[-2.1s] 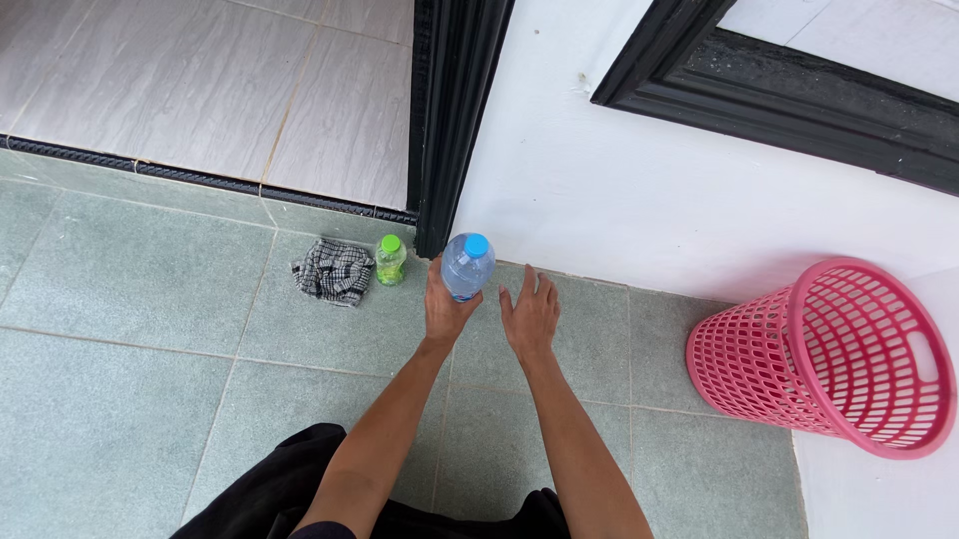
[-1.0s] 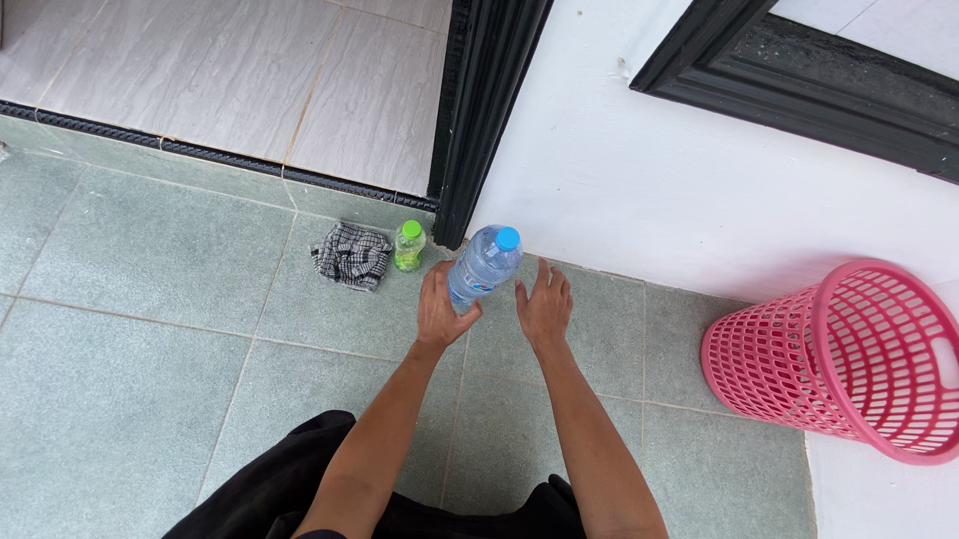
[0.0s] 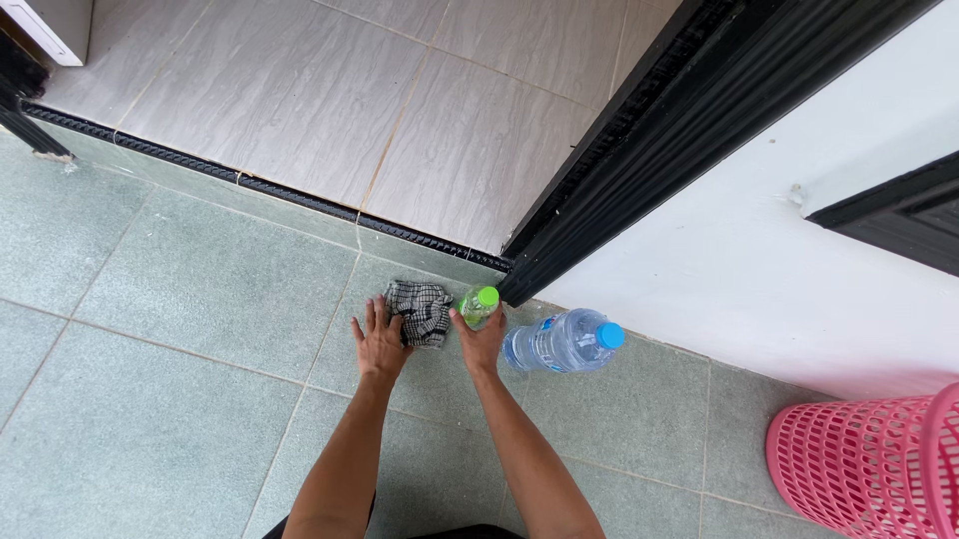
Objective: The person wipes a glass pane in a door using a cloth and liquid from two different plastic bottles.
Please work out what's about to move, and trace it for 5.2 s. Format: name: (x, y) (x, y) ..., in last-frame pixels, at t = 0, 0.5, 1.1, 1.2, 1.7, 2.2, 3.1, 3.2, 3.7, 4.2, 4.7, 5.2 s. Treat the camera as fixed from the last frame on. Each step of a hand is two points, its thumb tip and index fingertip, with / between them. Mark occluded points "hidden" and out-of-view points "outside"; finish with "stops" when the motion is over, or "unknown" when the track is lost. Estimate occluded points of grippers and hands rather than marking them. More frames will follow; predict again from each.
small green-capped tea bottle: (478, 307) (484, 305) outside hidden hidden hidden hidden hidden hidden hidden hidden hidden
black and white checked cloth: (418, 313) (421, 287) outside hidden hidden hidden hidden hidden hidden hidden hidden hidden
left hand: (412, 351)/(398, 318) (407, 293)/(395, 269) (708, 215)/(690, 160) (922, 227)/(900, 152) unknown
right hand: (451, 311)/(496, 293) (469, 304)/(485, 291) (799, 273)/(813, 242) outside unknown

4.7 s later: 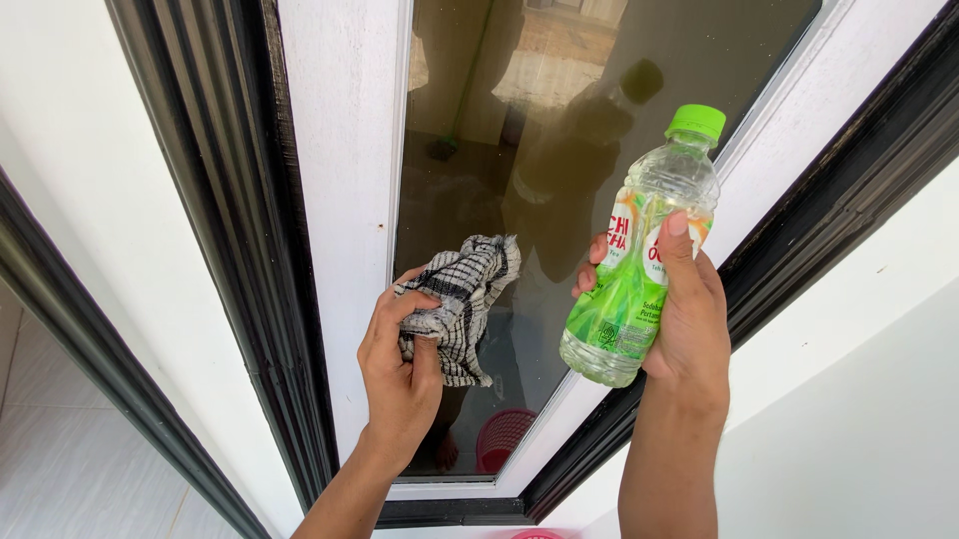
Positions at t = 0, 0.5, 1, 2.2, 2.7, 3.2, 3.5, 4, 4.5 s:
small green-capped tea bottle: (641, 252) (664, 231) (714, 202) (704, 191) (528, 253) (508, 276) (507, 267) (522, 267) (530, 252)
black and white checked cloth: (456, 304) (461, 285) (473, 279) (474, 277) (577, 212) (567, 219) (551, 197) (580, 211) (591, 206)
left hand: (430, 325)/(437, 300) (435, 308)/(441, 278) (446, 304)/(450, 268) (450, 286)/(448, 251) (542, 330)/(498, 205) (539, 262)/(519, 211) (536, 249)/(511, 193) (558, 274)/(531, 160) (571, 261)/(538, 179)
right hand: (684, 214)/(625, 214) (709, 187)/(655, 194) (770, 169)/(710, 179) (740, 150)/(694, 162) (530, 256)/(517, 234) (515, 277)/(506, 266) (567, 256)/(563, 226) (559, 251)/(560, 198) (561, 225)/(575, 196)

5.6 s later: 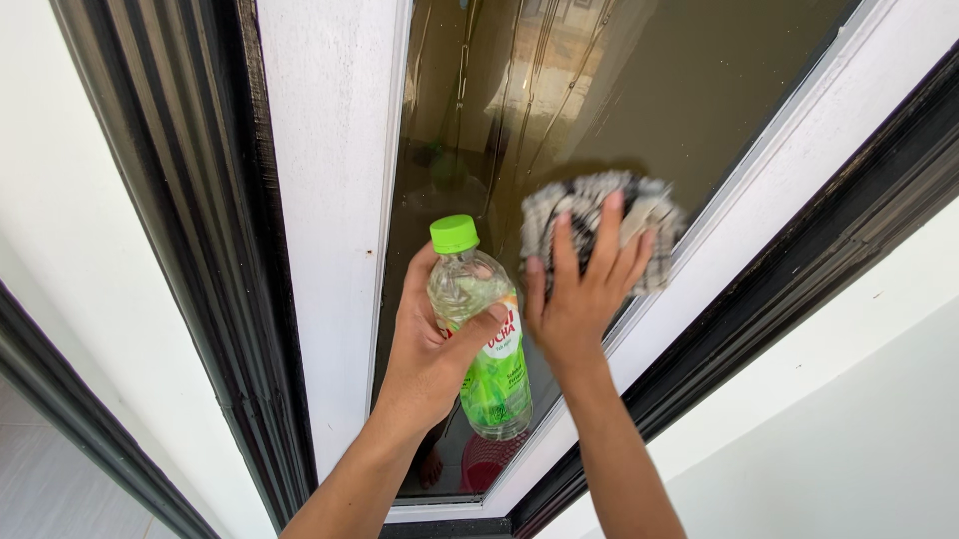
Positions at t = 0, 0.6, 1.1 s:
small green-capped tea bottle: (481, 329) (489, 228) (505, 337)
black and white checked cloth: (601, 235) (613, 243) (904, 11)
left hand: (500, 309)/(467, 240) (536, 225)/(468, 174) (517, 312)/(453, 258)
right hand: (536, 256)/(563, 218) (551, 249)/(586, 217) (645, 77)/(699, 4)

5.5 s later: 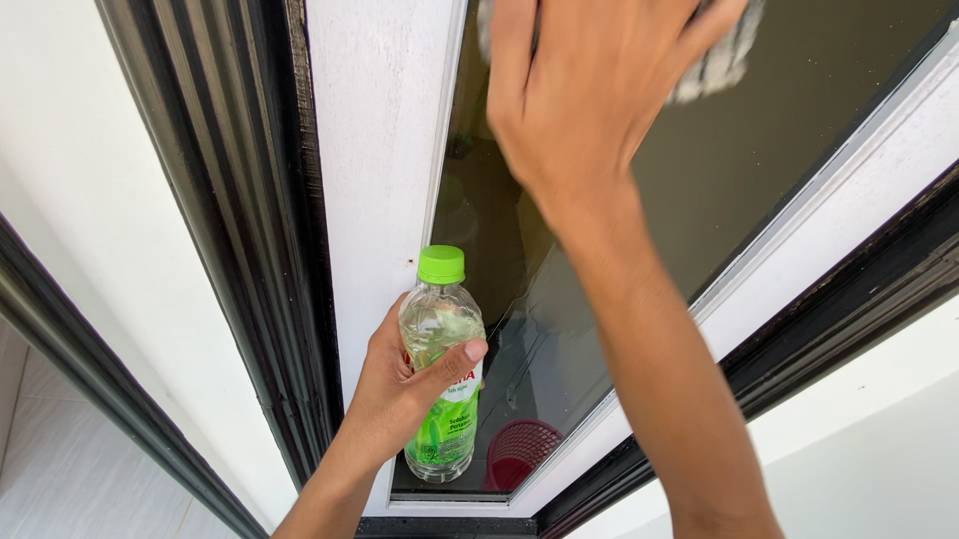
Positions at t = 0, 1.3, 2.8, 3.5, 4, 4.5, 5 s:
small green-capped tea bottle: (441, 368) (503, 414) (490, 368) (517, 383) (513, 403) (464, 373) (458, 371)
black and white checked cloth: hidden (614, 326) (585, 345) (599, 346) (599, 335) (593, 248) (630, 228)
left hand: (481, 345)/(464, 307) (507, 351)/(527, 357) (533, 325)/(530, 339) (556, 345)/(559, 344) (551, 375)/(551, 371) (502, 356)/(499, 352) (496, 353)/(490, 349)

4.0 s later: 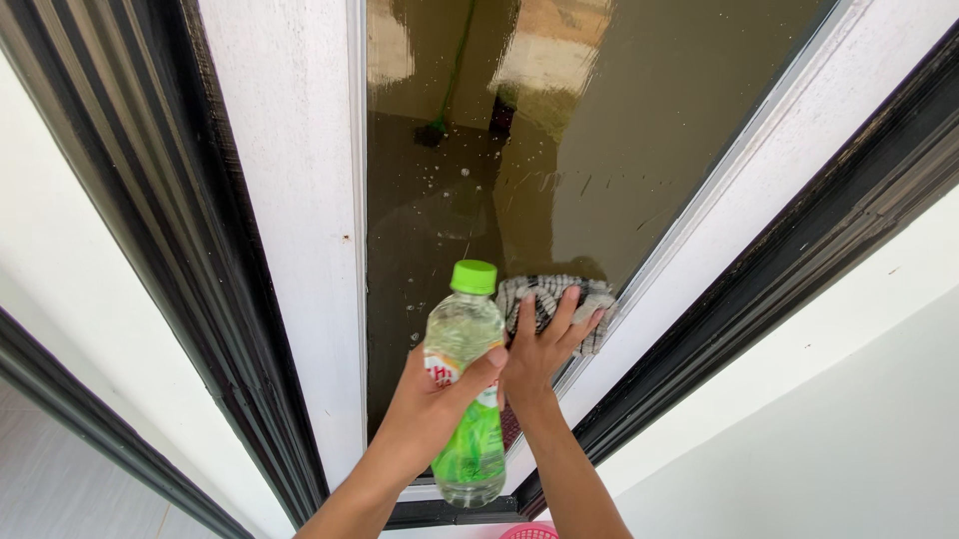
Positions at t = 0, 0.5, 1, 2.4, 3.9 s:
small green-capped tea bottle: (468, 385) (413, 359) (408, 358) (378, 380) (411, 373)
black and white checked cloth: (554, 310) (535, 224) (566, 202) (515, 59) (534, 340)
left hand: (501, 353)/(504, 350) (449, 339)/(449, 336) (443, 337)/(441, 334) (411, 359)/(408, 351) (445, 354)/(441, 350)
right hand: (506, 319)/(535, 291) (481, 251)/(497, 205) (496, 223)/(524, 172) (422, 73)/outside (496, 342)/(526, 319)

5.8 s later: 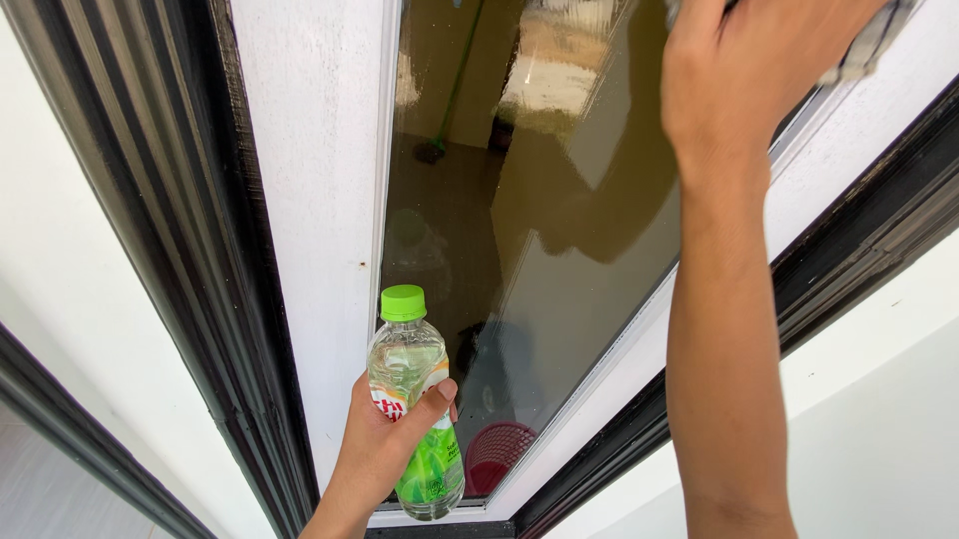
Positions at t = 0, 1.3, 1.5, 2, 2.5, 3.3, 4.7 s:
small green-capped tea bottle: (415, 406) (392, 410) (386, 409) (386, 417) (386, 415) (422, 409) (618, 471)
black and white checked cloth: (866, 42) (525, 59) (465, 234) (469, 217) (473, 199) (878, 13) (521, 359)
left hand: (453, 382)/(445, 374) (425, 388)/(419, 377) (419, 385)/(412, 377) (420, 391)/(412, 381) (419, 393)/(413, 385) (461, 392)/(450, 385) (582, 466)/(582, 432)
right hand: (685, 9)/outside (435, 93)/(460, 14) (402, 249)/(410, 191) unknown

